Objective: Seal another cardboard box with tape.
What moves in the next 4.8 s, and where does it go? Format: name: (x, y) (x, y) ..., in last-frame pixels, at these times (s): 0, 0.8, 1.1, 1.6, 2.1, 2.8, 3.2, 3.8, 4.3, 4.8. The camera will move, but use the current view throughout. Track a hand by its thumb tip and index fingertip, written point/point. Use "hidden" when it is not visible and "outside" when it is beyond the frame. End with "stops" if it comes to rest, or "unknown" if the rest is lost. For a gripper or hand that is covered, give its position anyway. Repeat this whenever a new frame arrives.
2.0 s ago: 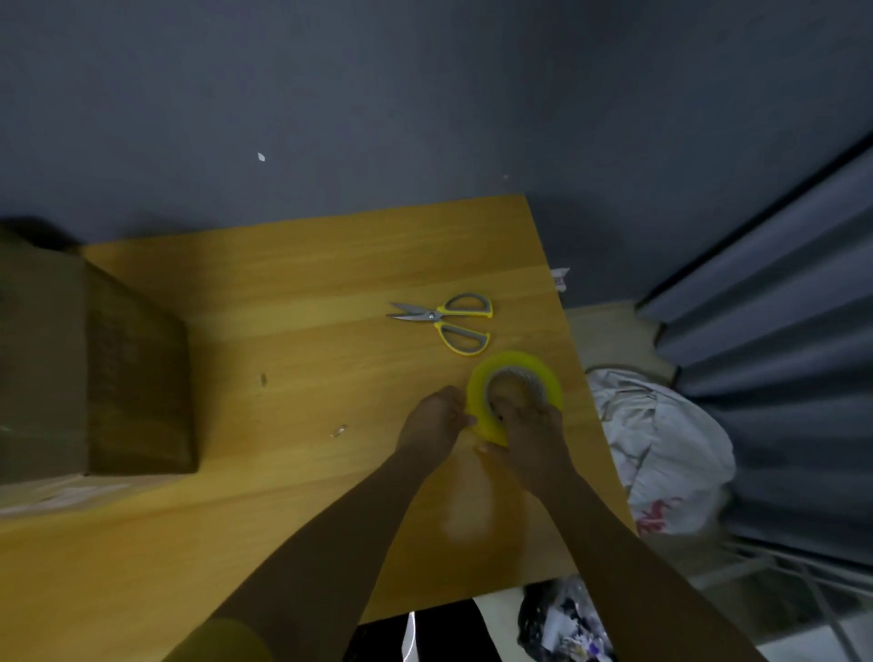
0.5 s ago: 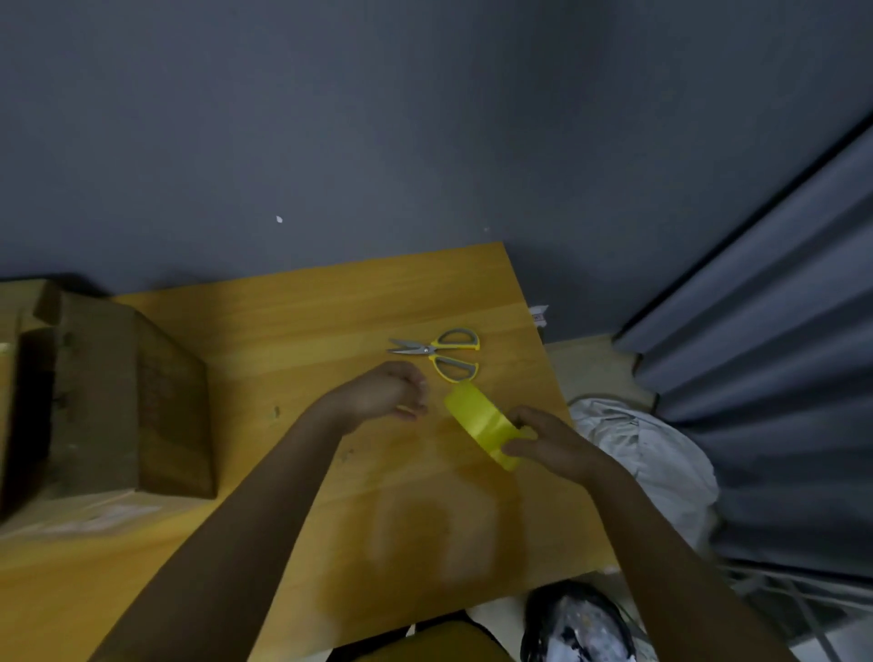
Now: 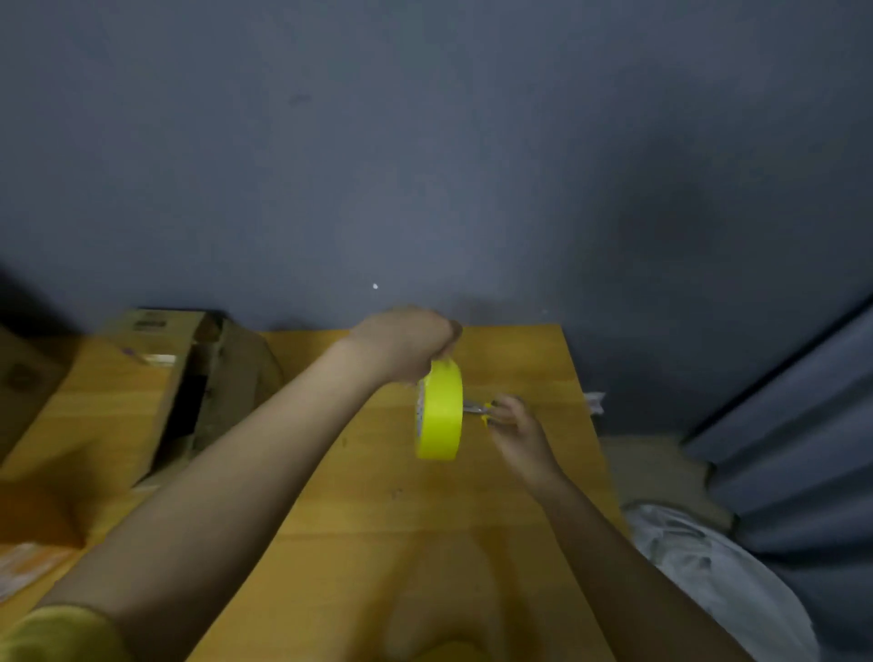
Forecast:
yellow tape roll: (439, 410) (251, 363) (175, 359) (230, 292) (265, 248) (192, 267) (108, 242) (70, 286) (105, 281) (123, 276)
brown cardboard box with white AMORTALS lettering: (216, 396) (216, 396) (216, 396) (212, 427) (236, 429) (228, 411) (214, 420) stops
left hand: (410, 351)/(439, 350) (53, 289)/(71, 298) (23, 338)/(43, 324) (136, 348)/(159, 316) (220, 354)/(246, 339) (179, 411)/(172, 355) (84, 282)/(146, 309) (59, 322)/(60, 329) (82, 319)/(94, 328) (111, 330)/(99, 330)
right hand: (489, 427)/(491, 399) (249, 353)/(268, 341) (183, 349)/(196, 320) (231, 287)/(244, 254) (260, 240)/(274, 215) (198, 262)/(196, 234) (117, 230)/(111, 203) (65, 270)/(78, 240) (97, 268)/(122, 237) (128, 267)/(130, 232)

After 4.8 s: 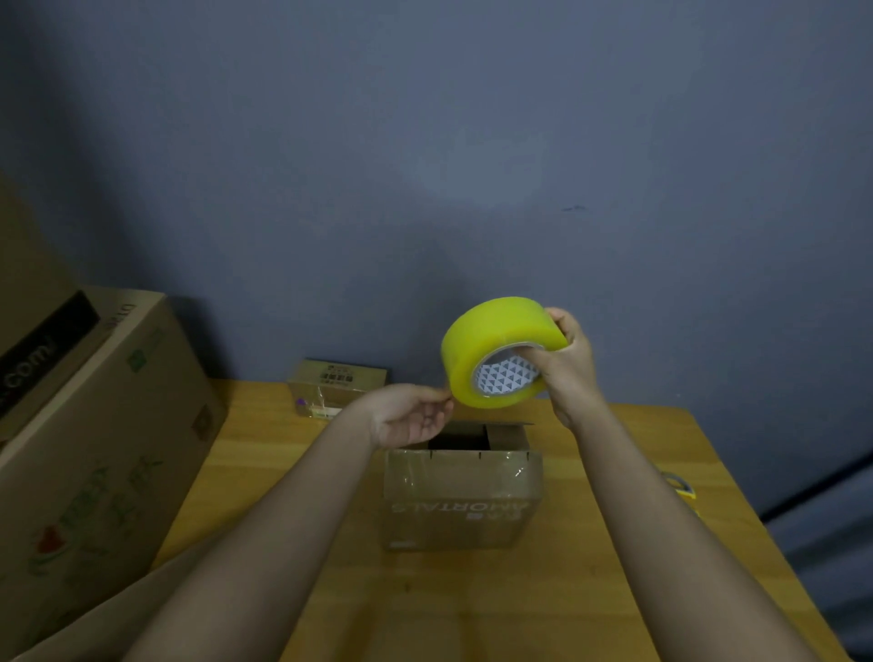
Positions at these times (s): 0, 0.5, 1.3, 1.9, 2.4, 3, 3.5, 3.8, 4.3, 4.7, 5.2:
yellow tape roll: (503, 352) (512, 364) (550, 388) (552, 411) (488, 412) (469, 436) (484, 413) (485, 435) (463, 445) stops
left hand: (451, 396)/(454, 397) (433, 409)/(448, 403) (384, 332)/(387, 335) (357, 354)/(365, 358) (297, 389)/(308, 387) (299, 420)/(306, 420) (313, 399)/(315, 397) (314, 407)/(321, 408) (300, 435)/(312, 445) (343, 465)/(346, 481) (363, 465)/(367, 480)
right hand: (506, 344)/(529, 316) (513, 359)/(537, 320) (553, 378)/(547, 340) (510, 369)/(515, 354) (445, 382)/(452, 371) (426, 410)/(437, 394) (440, 380)/(448, 371) (445, 403)/(453, 391) (421, 425)/(430, 408) (436, 427)/(441, 413) (444, 426)/(450, 413)

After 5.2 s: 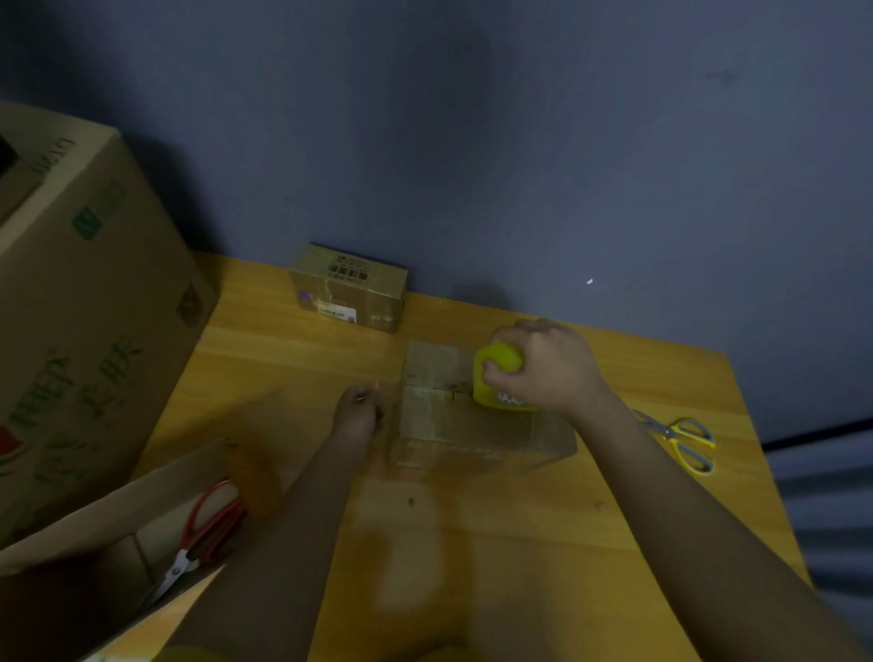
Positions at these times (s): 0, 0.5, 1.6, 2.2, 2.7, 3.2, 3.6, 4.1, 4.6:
yellow tape roll: (503, 379) (501, 379) (508, 376) (584, 384) (626, 398) (650, 427) (636, 420) (619, 425) (615, 425)
brown cardboard box with white AMORTALS lettering: (477, 412) (477, 412) (480, 415) (486, 412) (487, 413) (491, 413) (494, 412) (498, 409) (490, 402)
left hand: (376, 381)/(379, 397) (391, 387)/(381, 371) (453, 417)/(436, 341) (455, 415)/(440, 351) (458, 416)/(442, 351) (458, 414)/(443, 350) (458, 417)/(442, 351) (467, 415)/(443, 340) (576, 407)/(551, 355)
right hand: (484, 360)/(491, 343) (483, 361)/(490, 343) (481, 356)/(499, 322) (543, 364)/(570, 351) (608, 355)/(614, 368) (590, 394)/(644, 397) (581, 392)/(633, 404) (575, 392)/(620, 413) (573, 393)/(618, 413)

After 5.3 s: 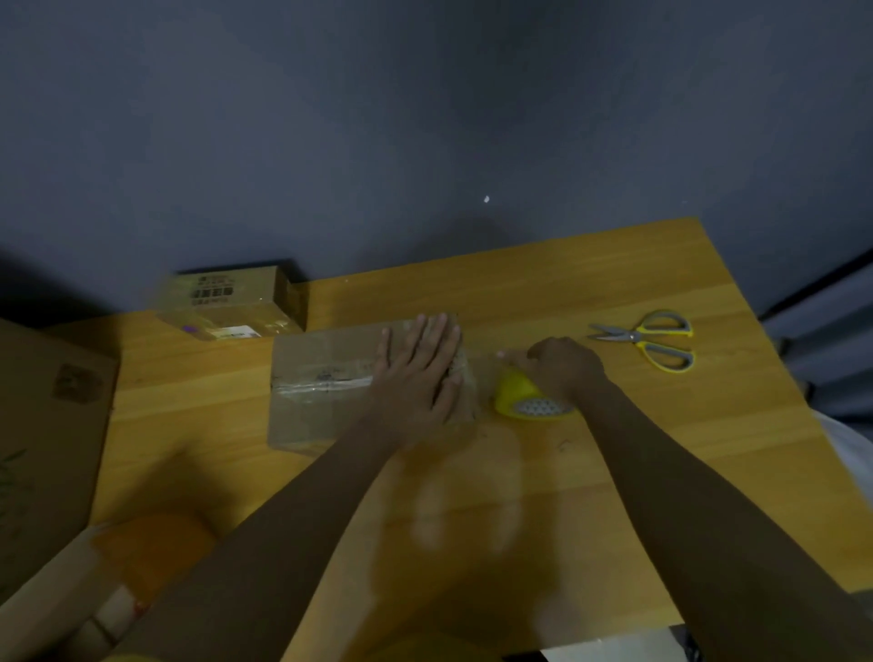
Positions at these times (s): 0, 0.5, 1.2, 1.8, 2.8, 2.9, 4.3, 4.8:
yellow tape roll: (529, 393) (531, 393) (537, 381) (543, 381) (556, 390) (555, 391) (549, 388) (538, 395)
yellow-handled scissors: (647, 338) (647, 338) (666, 337) (618, 332) (571, 321) (563, 326) (584, 343) (584, 343)
left hand: (455, 372)/(453, 322) (456, 365)/(456, 318) (578, 346)/(574, 325) (548, 383)/(541, 420) (573, 393)/(570, 393) (573, 394)/(570, 394) (574, 395)/(568, 430) (485, 351)/(469, 351)
right hand: (499, 350)/(536, 385) (546, 355)/(552, 351) (675, 365)/(659, 338) (614, 344)/(622, 336) (586, 345)/(569, 313) (577, 351)/(557, 317) (516, 370)/(520, 377) (511, 359)/(517, 366)

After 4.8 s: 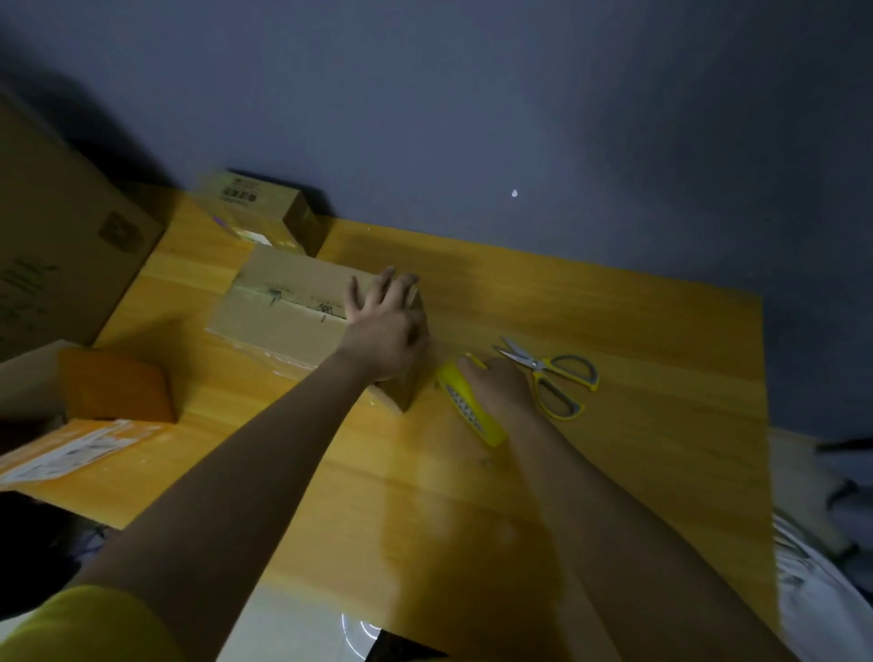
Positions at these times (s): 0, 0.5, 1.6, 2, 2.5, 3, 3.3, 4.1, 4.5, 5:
yellow tape roll: (473, 401) (573, 374) (647, 334) stops
brown cardboard box with white AMORTALS lettering: (316, 319) (317, 325) (319, 335) (316, 339) (323, 349) (326, 348) (328, 349) (313, 356) (278, 340) (279, 339)
left hand: (431, 336)/(421, 331) (434, 327)/(425, 327) (426, 309)/(432, 310) (405, 296)/(413, 264) (393, 310)/(397, 280) (394, 309)/(395, 282) (393, 309)/(396, 279) (217, 306)/(190, 308) (201, 337)/(171, 328) (292, 264)/(304, 242)
right hand: (458, 356)/(472, 367) (574, 355)/(572, 376) (427, 324)/(408, 325) (460, 335)/(479, 326) (433, 349)/(451, 349) (413, 330)/(408, 310) (441, 348)/(431, 348) (343, 273)/(360, 275) (317, 265)/(336, 258) (400, 318)/(401, 308)

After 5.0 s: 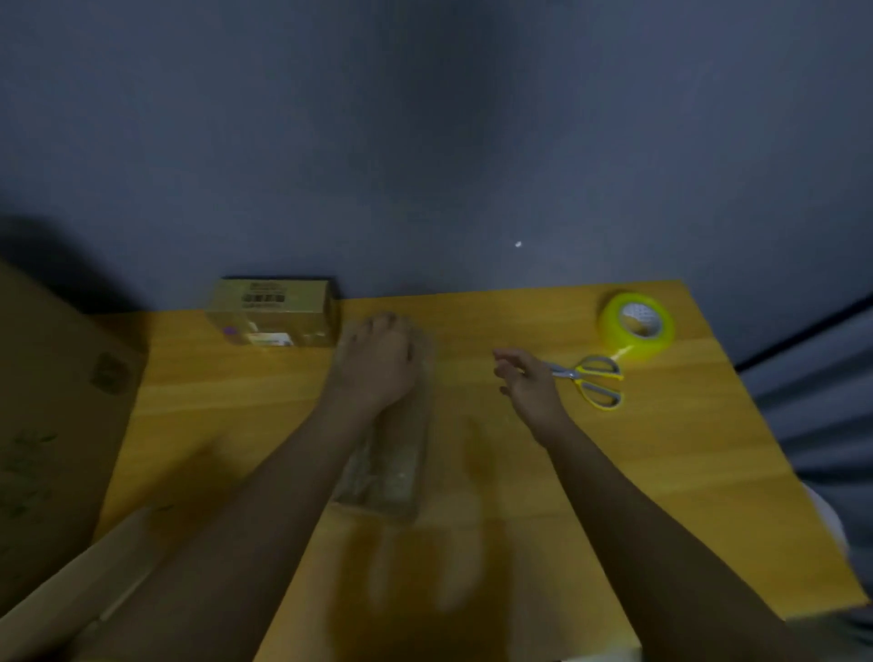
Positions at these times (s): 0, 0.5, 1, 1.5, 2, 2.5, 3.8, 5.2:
yellow tape roll: (637, 325) (637, 323) (626, 321) (620, 304) (521, 293) (476, 272) (457, 223) (470, 215)
left hand: (413, 341)/(405, 319) (592, 331)/(585, 332) (608, 327)/(588, 315) (629, 272)/(621, 261) (532, 295)/(525, 271) (462, 269)/(450, 259) (419, 226)/(405, 195) (417, 217)/(406, 212)
right hand: (500, 362)/(492, 354) (649, 356)/(656, 328) (632, 340)/(626, 315) (643, 327)/(643, 295) (529, 329)/(544, 291) (467, 314)/(477, 271) (434, 277)/(450, 221) (439, 269)/(472, 210)

